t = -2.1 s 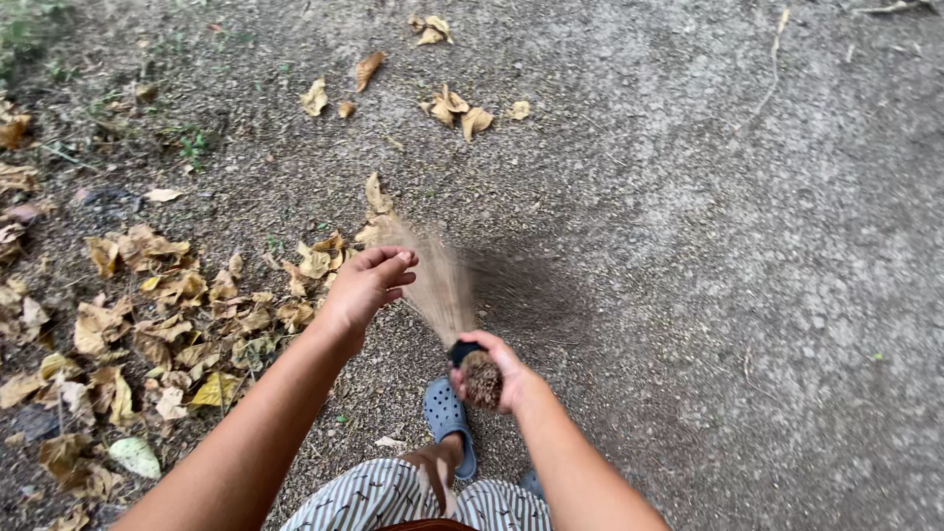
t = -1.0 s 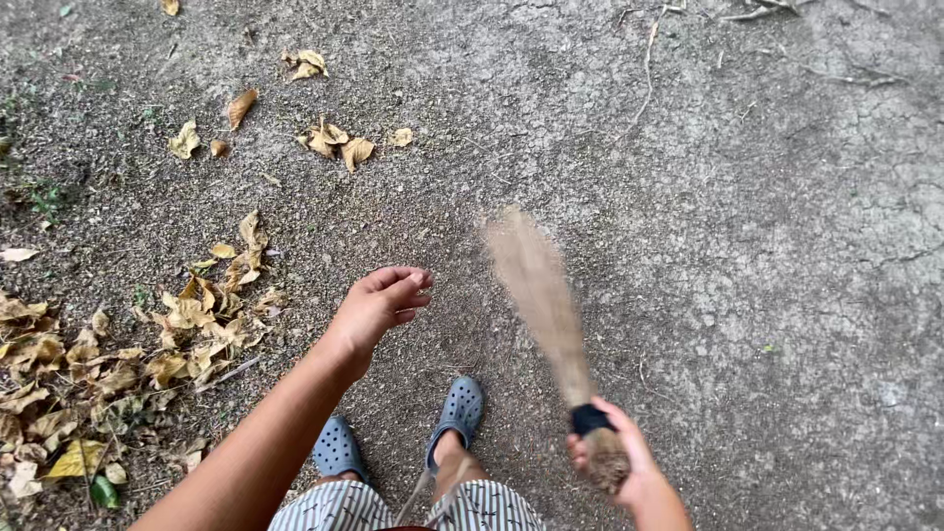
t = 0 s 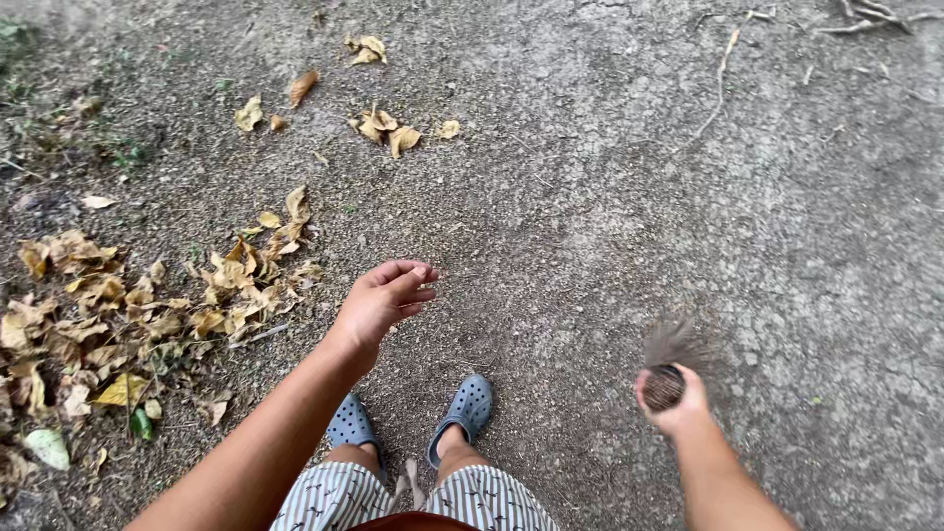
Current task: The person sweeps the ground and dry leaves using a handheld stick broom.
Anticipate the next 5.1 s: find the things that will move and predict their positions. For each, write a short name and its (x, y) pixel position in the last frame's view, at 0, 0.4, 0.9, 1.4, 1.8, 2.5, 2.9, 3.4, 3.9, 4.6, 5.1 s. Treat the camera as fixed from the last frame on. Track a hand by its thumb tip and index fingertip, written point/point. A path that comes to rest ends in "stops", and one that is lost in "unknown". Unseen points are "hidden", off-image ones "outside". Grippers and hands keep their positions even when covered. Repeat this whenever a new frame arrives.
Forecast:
stick broom with black band: (668, 366) (471, 309) (596, 275) (514, 236) (610, 192) (361, 204) (532, 176) (411, 158) (525, 152) (687, 137) (690, 76)
left hand: (418, 270)/(432, 273) (437, 251)/(447, 247) (417, 257)/(427, 255) (407, 214)/(409, 205) (381, 137)/(392, 138) (340, 103)/(354, 107) (302, 96)/(318, 102) (342, 70)/(356, 78) (434, 45)/(439, 56) outside/(571, 10) outside
right hand: (665, 359)/(647, 363) (531, 342)/(520, 367) (587, 284)/(588, 297) (541, 276)/(529, 301) (641, 210)/(611, 227) (392, 225)/(387, 254) (519, 176)/(511, 193) (450, 182)/(441, 212) (528, 166)/(524, 185) (686, 140)/(677, 157) (731, 100)/(722, 121)

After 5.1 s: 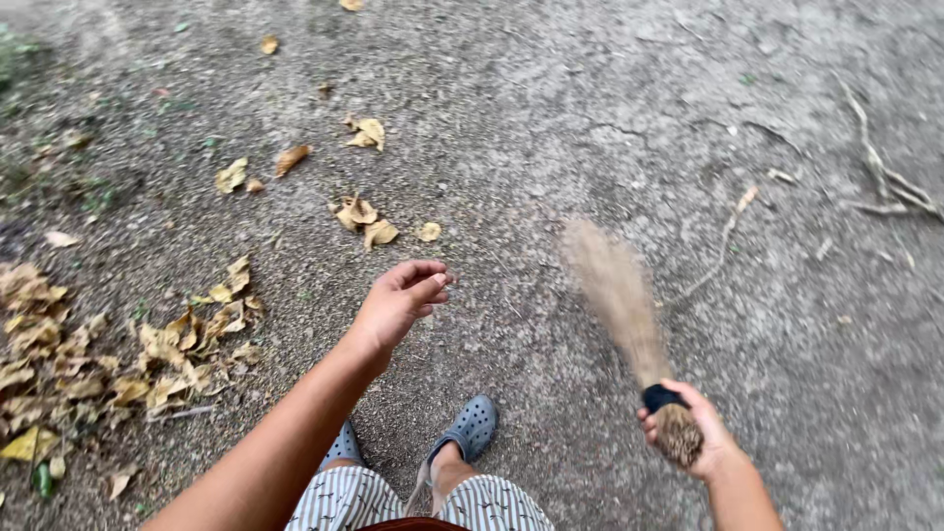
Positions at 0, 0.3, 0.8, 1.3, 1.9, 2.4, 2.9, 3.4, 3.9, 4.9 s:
stick broom with black band: (631, 332) (562, 309) (550, 249) (292, 220) (360, 191) (411, 193) (246, 159) (526, 137) (489, 58) outside
left hand: (441, 278)/(447, 269) (393, 275)/(398, 269) (345, 191)/(355, 191) (211, 143)/(226, 145) (185, 139)/(202, 144) (194, 126)/(211, 128) (223, 78)/(238, 82) (308, 30)/(316, 38) outside outside
right hand: (665, 381)/(652, 398) (556, 318)/(552, 329) (564, 281)/(559, 300) (317, 233)/(320, 260) (353, 203)/(362, 220) (410, 205)/(406, 224) (284, 174)/(299, 202) (520, 132)/(513, 154) (531, 83)/(533, 117) (544, 8)/(542, 31)

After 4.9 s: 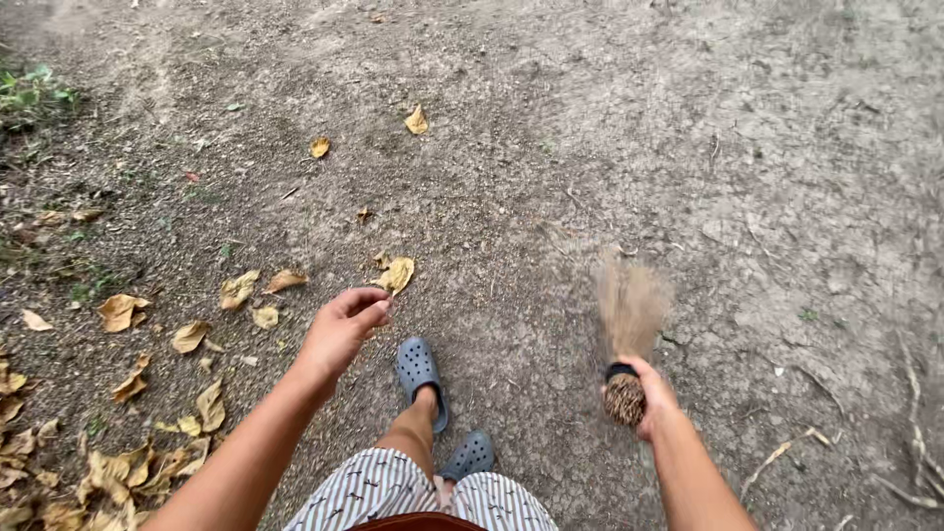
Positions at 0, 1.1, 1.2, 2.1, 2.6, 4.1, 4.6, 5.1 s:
stick broom with black band: (628, 336) (426, 218) (401, 216) (521, 145) (581, 119) (553, 12) outside outside
left hand: (385, 305)/(390, 296) (357, 131)/(362, 134) (372, 113)/(377, 116) (502, 29)/(498, 32) (511, 27)/(506, 34) outside outside outside
right hand: (622, 357)/(612, 374) (435, 235)/(442, 254) (432, 228)/(438, 247) (580, 157)/(581, 181) (585, 131)/(587, 150) (560, 22)/(562, 35) outside outside

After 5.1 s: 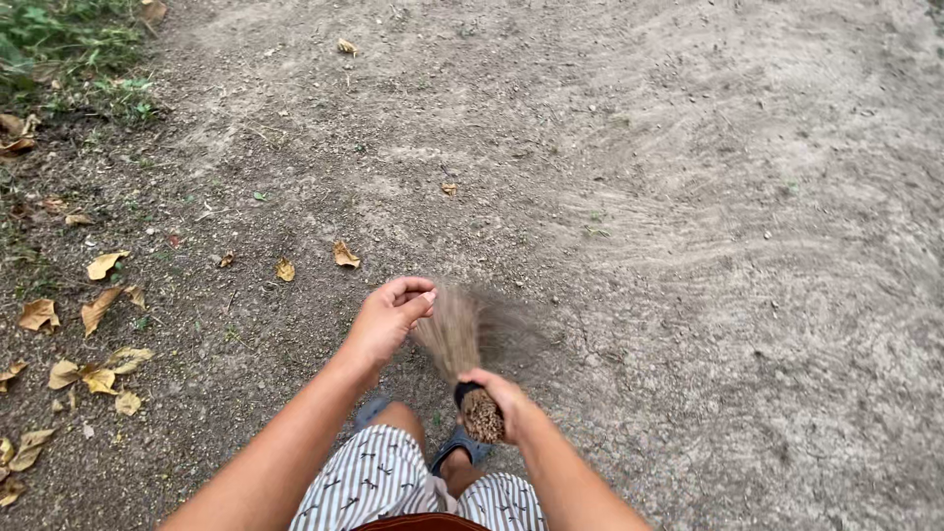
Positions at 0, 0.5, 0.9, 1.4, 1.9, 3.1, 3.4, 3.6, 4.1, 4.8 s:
stick broom with black band: (459, 354) (637, 299) (396, 202) (525, 178) (543, 75) (585, 42) outside outside outside outside
left hand: (432, 296)/(435, 287) (399, 213)/(403, 211) (364, 144)/(368, 146) (364, 124)/(368, 128) (465, 42)/(461, 49) outside outside outside outside outside
right hand: (472, 372)/(472, 391) (626, 290)/(610, 312) (416, 218)/(416, 241) (520, 159)/(512, 174) (592, 85)/(583, 110) (576, 23)/(568, 36) outside/(467, 12) outside outside outside

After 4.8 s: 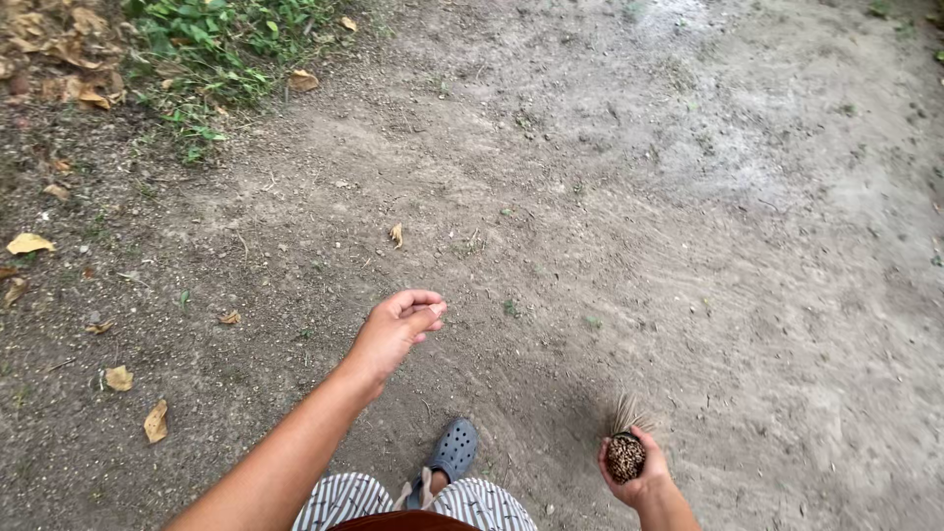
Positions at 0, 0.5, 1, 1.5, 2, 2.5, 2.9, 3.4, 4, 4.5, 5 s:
stick broom with black band: (625, 440) (462, 272) (452, 249) (204, 169) (233, 451) outside outside outside outside (328, 325) (261, 255)
left hand: (438, 309)/(441, 304) (414, 264)/(417, 260) (323, 216)/(326, 218) (229, 236)/(229, 261) (289, 363)/(287, 358) (357, 465)/(347, 430) outside outside outside (300, 398)/(299, 414) (246, 331)/(247, 350)
right hand: (630, 421)/(616, 432) (506, 293)/(491, 318) (458, 231)/(450, 245) (294, 163)/(310, 196) (440, 235)/(381, 249) (412, 409)/(361, 377) outside outside outside (301, 253)/(315, 282) (270, 208)/(290, 236)

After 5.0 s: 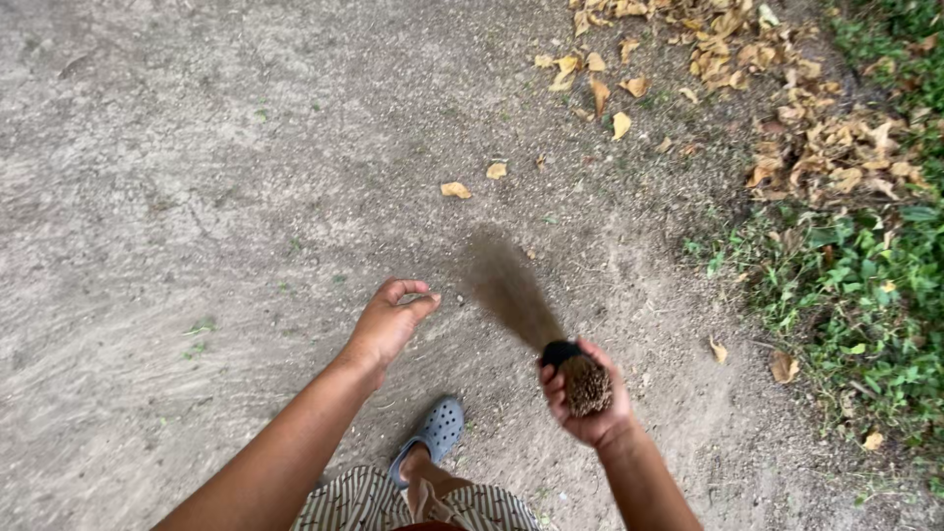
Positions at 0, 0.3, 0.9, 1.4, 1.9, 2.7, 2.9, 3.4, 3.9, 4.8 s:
stick broom with black band: (531, 317) (570, 322) (562, 364) (721, 351) (667, 408) (406, 239) (498, 209) (465, 156) (705, 168) (696, 123)
left hand: (438, 300)/(428, 293) (460, 285)/(447, 277) (484, 284)/(472, 277) (510, 303)/(497, 294) (550, 312)/(535, 303) (416, 149)/(408, 142) (349, 129)/(343, 130) (367, 104)/(360, 106) (427, 106)/(414, 110) (509, 93)/(493, 98)
right hand: (579, 340)/(548, 348) (633, 317)/(614, 329) (625, 369)/(589, 386) (732, 400)/(703, 397) (691, 404)/(682, 389) (426, 228)/(419, 231) (554, 211)/(544, 216) (500, 161)/(480, 179) (689, 167)/(673, 172) (693, 132)/(676, 142)

